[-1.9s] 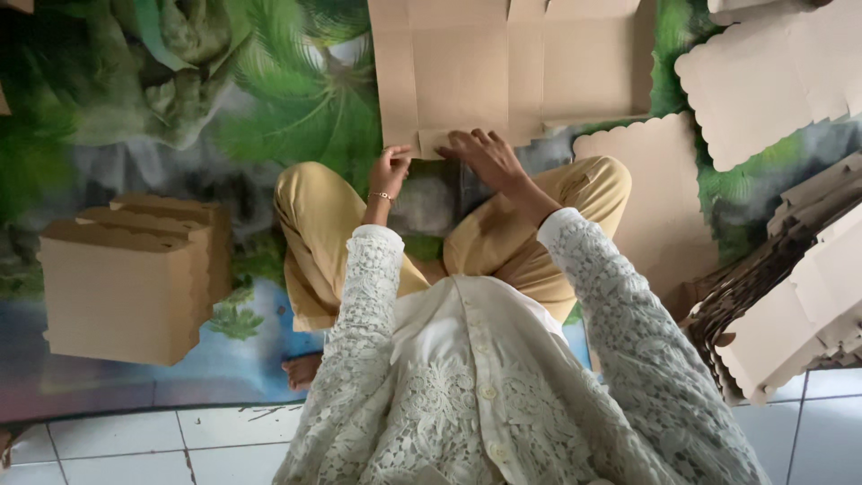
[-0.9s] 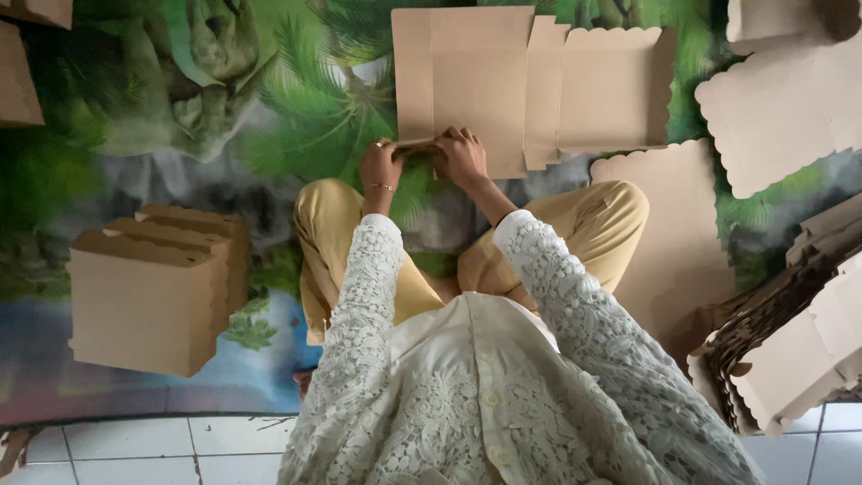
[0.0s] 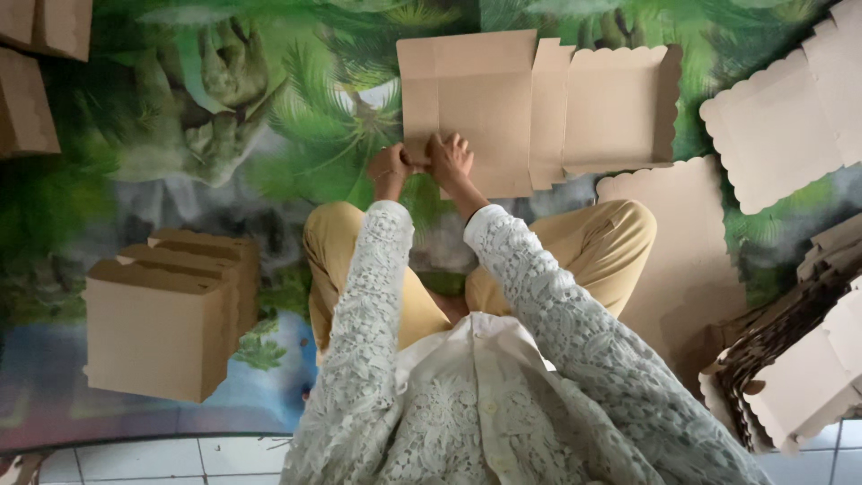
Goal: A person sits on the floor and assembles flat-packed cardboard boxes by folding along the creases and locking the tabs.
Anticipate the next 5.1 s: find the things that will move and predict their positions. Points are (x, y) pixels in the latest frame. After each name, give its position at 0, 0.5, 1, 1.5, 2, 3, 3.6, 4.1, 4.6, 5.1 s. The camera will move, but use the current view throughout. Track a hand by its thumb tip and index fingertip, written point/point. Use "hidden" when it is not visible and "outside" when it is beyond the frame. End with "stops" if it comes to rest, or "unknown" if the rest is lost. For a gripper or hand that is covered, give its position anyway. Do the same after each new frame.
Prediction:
brown cardboard box blank with scalloped lid: (528, 110) (530, 112) (525, 118) (505, 154) (456, 115) (466, 121) (463, 115) (474, 115) (460, 114) (455, 116)
left hand: (412, 165)/(408, 162) (408, 171)/(404, 166) (405, 160)/(399, 159) (394, 147)/(389, 153) (403, 186)/(379, 180) (410, 195)/(402, 187) (404, 189)/(392, 189) (428, 192)/(428, 190) (431, 201)/(432, 199) (432, 205)/(436, 203)
right hand: (424, 166)/(432, 149) (436, 168)/(438, 151) (420, 167)/(410, 147) (446, 274)/(443, 255) (458, 212)/(451, 195) (426, 209)/(416, 188) (470, 201)/(470, 198) (455, 198)/(454, 194) (439, 193)/(449, 175) (441, 194)/(453, 175)

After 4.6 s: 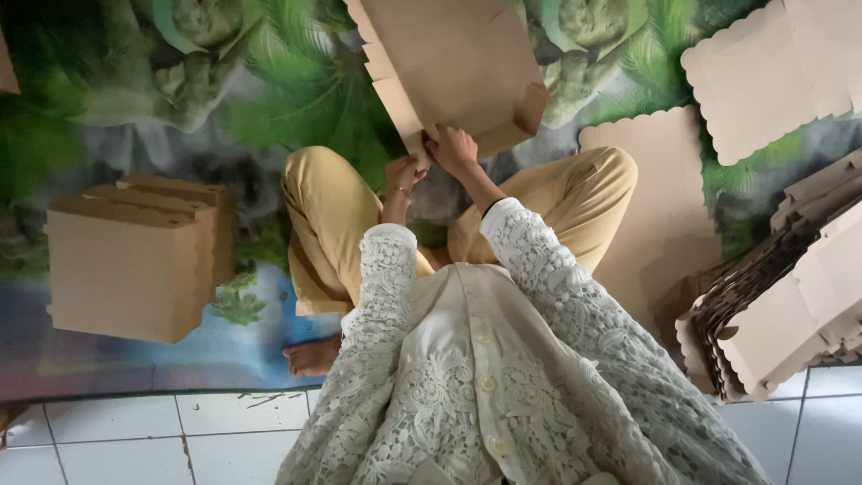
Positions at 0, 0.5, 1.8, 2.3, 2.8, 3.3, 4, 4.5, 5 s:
brown cardboard box blank with scalloped lid: (447, 62) (442, 63) (443, 66) (450, 51) (455, 44) (440, 55) (445, 80) stops
left hand: (418, 157)/(419, 157) (419, 161)/(424, 160) (414, 157)/(412, 156) (428, 114)/(392, 90) (507, 101)/(501, 88) (521, 123)/(495, 121) (511, 142)/(498, 142) (513, 138)/(506, 133) (513, 148)/(510, 143)
right hand: (426, 142)/(437, 126) (428, 142)/(440, 125) (433, 149)/(437, 130) (474, 117)/(470, 126) (535, 105)/(538, 120) (550, 131)/(542, 129) (531, 143)/(525, 137) (537, 137)/(530, 143) (532, 140)/(525, 133)

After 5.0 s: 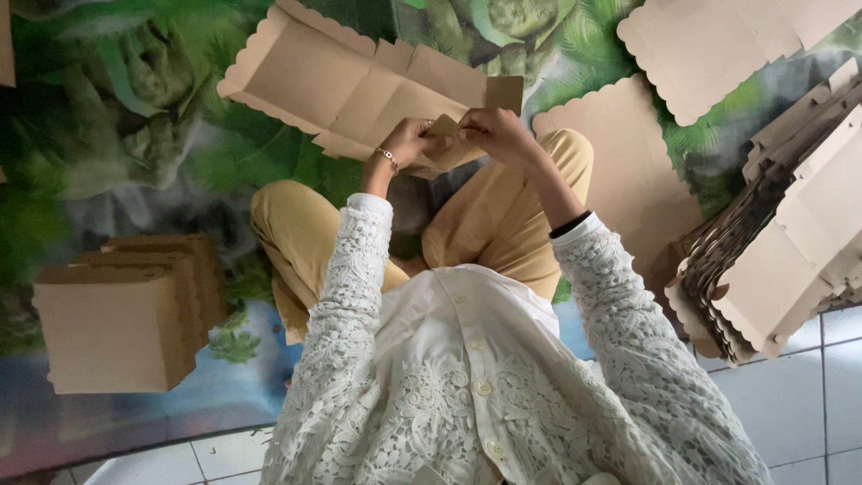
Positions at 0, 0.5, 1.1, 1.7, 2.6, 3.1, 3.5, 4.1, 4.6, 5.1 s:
brown cardboard box blank with scalloped lid: (374, 96) (371, 94) (377, 90) (397, 88) (427, 86) stops
left hand: (453, 143)/(452, 140) (446, 151)/(446, 144) (421, 135)/(409, 118) (387, 165)/(381, 166) (405, 161)/(388, 158) (407, 160)/(392, 159) (402, 160)/(394, 166) (403, 160)/(401, 170) (407, 163)/(397, 168) (395, 164)/(401, 168)
right hand: (466, 132)/(459, 127) (456, 142)/(452, 133) (461, 133)/(462, 130) (415, 176)/(425, 171) (415, 155)/(412, 160) stops

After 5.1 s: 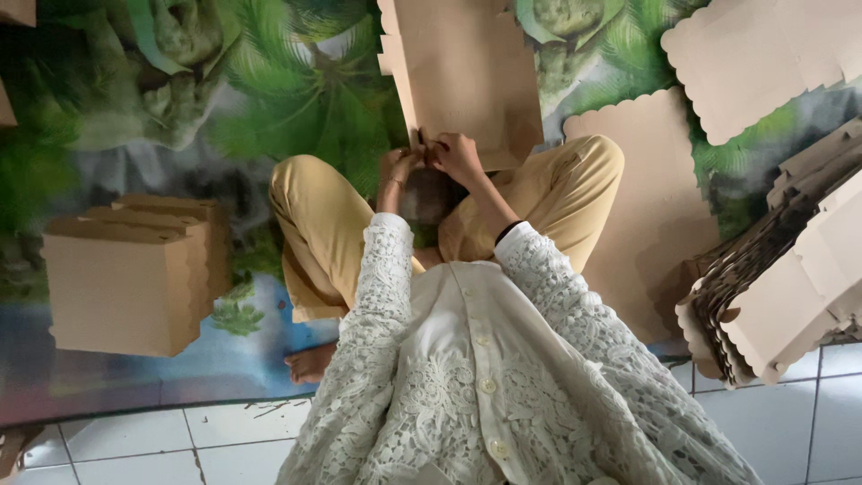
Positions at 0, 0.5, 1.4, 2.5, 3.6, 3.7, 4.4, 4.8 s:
left hand: (417, 151)/(421, 156) (425, 143)/(420, 150) (423, 146)/(424, 147) (425, 141)/(420, 146) (423, 142)/(414, 144) (422, 138)/(414, 138) (421, 150)/(415, 154) (426, 143)/(412, 150)

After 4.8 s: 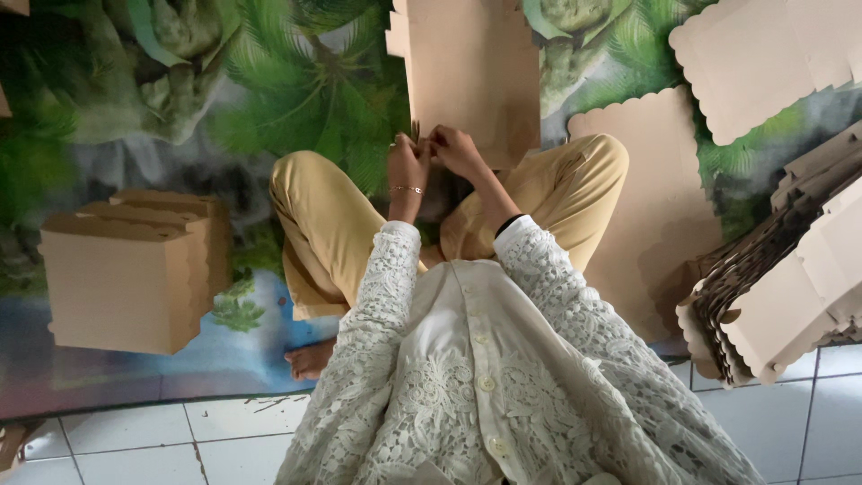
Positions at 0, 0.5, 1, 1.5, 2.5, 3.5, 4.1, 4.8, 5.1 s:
left hand: (428, 140)/(414, 147) (414, 137)/(408, 132) (417, 152)/(410, 147) (418, 141)/(410, 144) (409, 140)/(405, 147) (411, 147)/(402, 148) (412, 148)/(403, 145) (403, 149)/(395, 140) (399, 150)/(392, 147)
right hand: (429, 140)/(428, 140) (425, 145)/(426, 145) (424, 145)/(426, 148) (421, 142)/(419, 143) (414, 147)/(411, 147) (415, 149)/(410, 145) (414, 148)/(409, 146) stops

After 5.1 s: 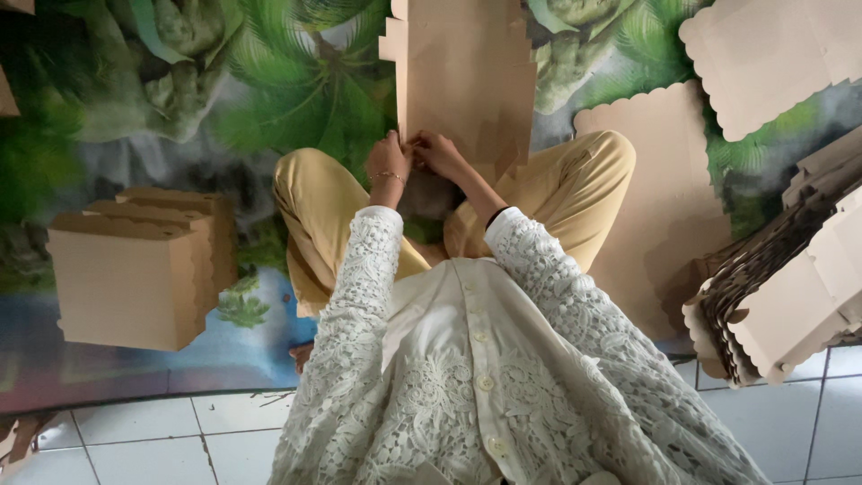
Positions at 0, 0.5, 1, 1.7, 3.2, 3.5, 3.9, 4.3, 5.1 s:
brown cardboard box blank with scalloped lid: (462, 73) (460, 75) (459, 74) (444, 71) (442, 62) (437, 63) (434, 65) (435, 63) (428, 69)
left hand: (403, 146)/(397, 143) (400, 147)/(393, 154) (460, 145)/(448, 128) (458, 139)/(454, 147) (449, 116)/(446, 122) (446, 116)/(428, 135) (447, 123)/(439, 132) (450, 124)/(443, 126) (445, 137)/(440, 138)
right hand: (413, 146)/(408, 143) (448, 143)/(441, 139) (513, 145)/(518, 143) (493, 149)/(499, 156) (467, 125)/(484, 129) (466, 126)/(472, 130) (466, 128)/(463, 125) (471, 112)/(467, 113) (484, 137)/(487, 132)

